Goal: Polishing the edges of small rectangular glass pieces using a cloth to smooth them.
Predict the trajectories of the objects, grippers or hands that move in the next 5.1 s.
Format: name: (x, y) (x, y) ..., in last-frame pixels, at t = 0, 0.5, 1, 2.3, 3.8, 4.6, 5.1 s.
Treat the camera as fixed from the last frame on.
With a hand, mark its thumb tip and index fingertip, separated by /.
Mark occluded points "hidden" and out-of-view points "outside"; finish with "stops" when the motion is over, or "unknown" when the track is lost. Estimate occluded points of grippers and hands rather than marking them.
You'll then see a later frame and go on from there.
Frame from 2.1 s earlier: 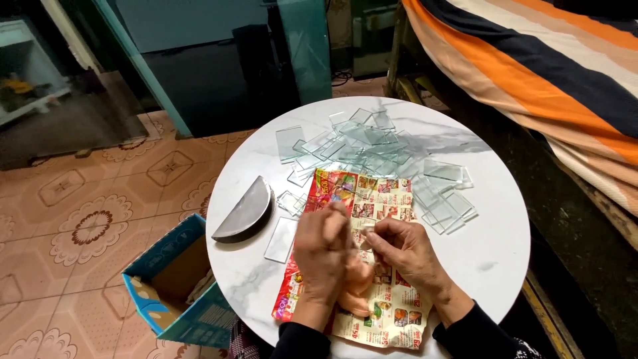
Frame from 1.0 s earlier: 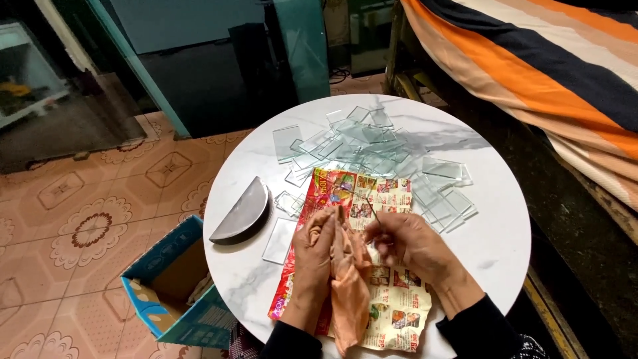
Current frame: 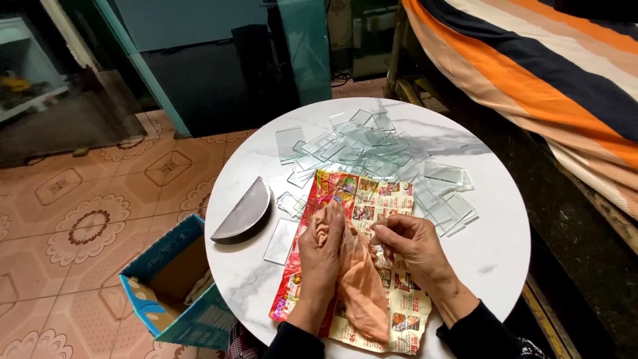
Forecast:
small rectangular glass piece: (361, 235) (360, 230) (442, 208) hidden hidden hidden hidden
small rectangular glass piece: hidden hidden hidden (380, 179) (360, 219) (355, 222) (350, 229)
left hand: (340, 216)/(347, 227) (344, 223)/(348, 232) (333, 220)/(331, 206) (336, 219)/(335, 209) (327, 222)/(332, 209) (345, 223)/(344, 220) (348, 227)/(345, 217)
right hand: (377, 233)/(374, 231) (378, 228)/(374, 223) (443, 202)/(452, 198) (378, 183)/(381, 198) (376, 217)/(369, 219) (369, 222)/(368, 218) (367, 233)/(368, 231)

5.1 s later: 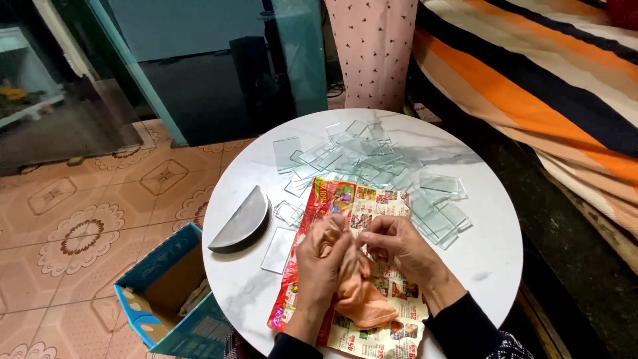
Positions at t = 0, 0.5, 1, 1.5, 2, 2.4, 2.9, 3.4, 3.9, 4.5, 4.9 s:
peach cloth: (352, 279) (330, 263) (338, 263) (353, 271) (347, 269) (346, 274) (347, 273) (353, 278) (353, 282) (346, 280) (331, 270)
small rectangular glass piece: (348, 237) (294, 216) (306, 214) hidden hidden hidden hidden hidden hidden hidden hidden
small rectangular glass piece: hidden hidden (394, 185) (383, 180) (359, 238) (358, 240) (358, 239) (344, 233) (358, 238) (354, 237) (309, 222)
left hand: (346, 235)/(344, 225) (294, 222)/(290, 215) (312, 223)/(304, 225) (342, 225)/(340, 211) (332, 219)/(333, 213) (334, 223)/(339, 227) (330, 223)/(342, 226) (348, 235)/(351, 241) (358, 237)/(353, 243) (338, 228)/(344, 231) (299, 225)/(299, 216)
right hand: (365, 240)/(366, 239) (388, 209)/(385, 201) (393, 188)/(401, 179) (391, 189)/(386, 192) (372, 241)/(369, 244) (370, 249)/(370, 251) (376, 241)/(371, 239) (363, 249)/(358, 256) (369, 245)/(363, 241) (373, 239)/(367, 236) (387, 233)/(386, 226)

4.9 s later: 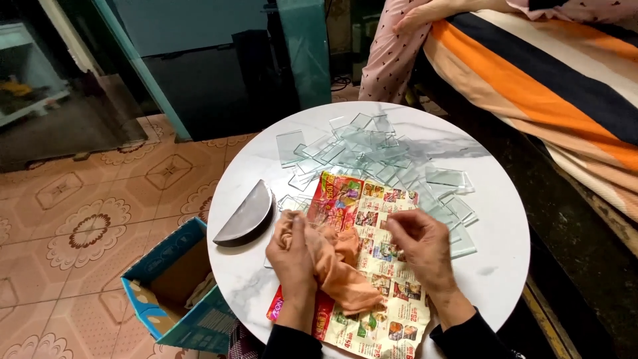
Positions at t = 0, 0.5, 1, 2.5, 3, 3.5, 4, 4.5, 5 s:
peach cloth: (334, 264) (332, 262) (337, 262) (352, 267) (356, 272) (357, 269) (354, 270) (359, 273) (360, 276)
larger rectangular glass piece: hidden hidden hidden (384, 147) (369, 242) (370, 247) (370, 249) (367, 219) (372, 208)
left hand: (301, 220)/(301, 211) (302, 220)/(301, 215) (310, 220)/(312, 220) (351, 223)/(340, 226) (371, 234)/(340, 202) (358, 225)/(355, 226) (336, 217)/(344, 216) (356, 229)/(358, 237) (366, 234)/(365, 238)
right hand: (390, 228)/(389, 220) (440, 237)/(460, 215) (441, 231)/(449, 207) (387, 149)/(385, 150) (368, 228)/(358, 235) (369, 232)/(363, 239) (368, 234)/(362, 240) (372, 218)/(367, 224) (381, 207)/(373, 208)

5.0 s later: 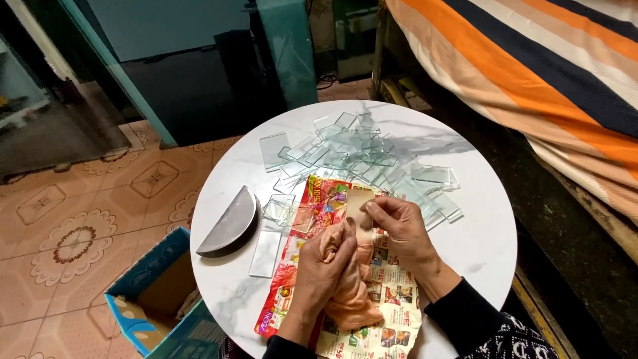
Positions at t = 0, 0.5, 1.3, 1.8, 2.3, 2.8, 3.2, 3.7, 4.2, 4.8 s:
larger rectangular glass piece: (358, 211) (342, 245) (341, 221) (339, 220) (341, 233) (363, 204) (422, 201) (431, 222) (432, 236) (432, 236)
left hand: (352, 239)/(352, 242) (318, 226)/(321, 216) (339, 234)/(338, 254) (345, 236)/(340, 256) (328, 229)/(331, 250) (323, 222)/(327, 227) (333, 228)/(333, 239) (335, 229)/(332, 221) (336, 228)/(333, 229) (334, 226)/(333, 220)
right hand: (367, 211)/(359, 211) (360, 259)/(359, 260) (355, 231)/(349, 233) (354, 237)/(352, 243) (356, 244)/(352, 249) (372, 223)/(369, 226) (422, 219)/(425, 227) (428, 237)/(437, 224) (397, 183)/(405, 165) (384, 169)/(383, 153)

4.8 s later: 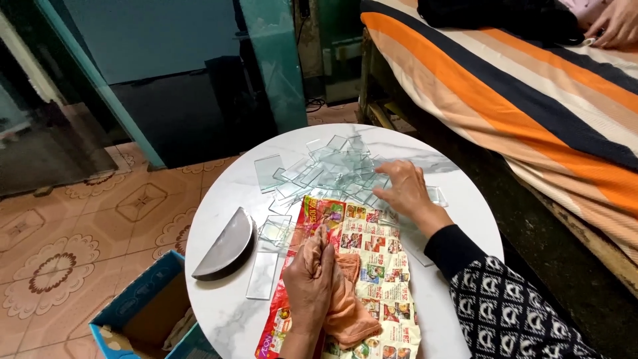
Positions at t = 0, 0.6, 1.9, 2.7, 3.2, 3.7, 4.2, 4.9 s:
small rectangular glass piece: (382, 181) (358, 232) (333, 261) (335, 255) (336, 266) (336, 250) stops
left hand: (332, 247)/(330, 241) (341, 251)/(335, 235) (317, 246)/(321, 263) (324, 249)/(322, 239) (316, 247)/(331, 249) (330, 254)/(333, 249) (337, 254)/(343, 265) (330, 250)/(335, 269)
right hand: (377, 189)/(375, 173) (355, 244)/(353, 218) (344, 265)/(336, 267) (350, 255)/(347, 256) (349, 262)/(338, 260) (350, 257)/(343, 248) (354, 253)/(351, 242) (350, 257)/(345, 254)

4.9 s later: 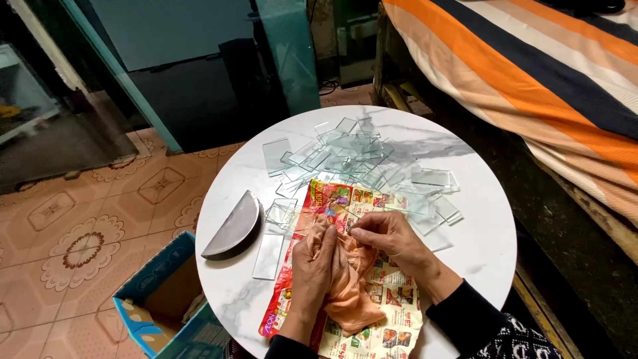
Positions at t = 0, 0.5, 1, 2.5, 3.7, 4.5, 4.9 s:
small rectangular glass piece: hidden hidden hidden (340, 176) (345, 234) (344, 238) (344, 232)
left hand: (334, 230)/(338, 248) (328, 228)/(337, 240) (324, 230)/(330, 223) (324, 227)/(332, 223) (338, 236)/(341, 230) (344, 238)/(346, 236) (344, 233)/(329, 260)
right hand: (354, 237)/(350, 234) (355, 236)/(350, 235) (353, 237)/(345, 230) (346, 181)/(347, 177) (353, 241)/(346, 235) (352, 245)/(349, 242) (356, 233)/(352, 232)

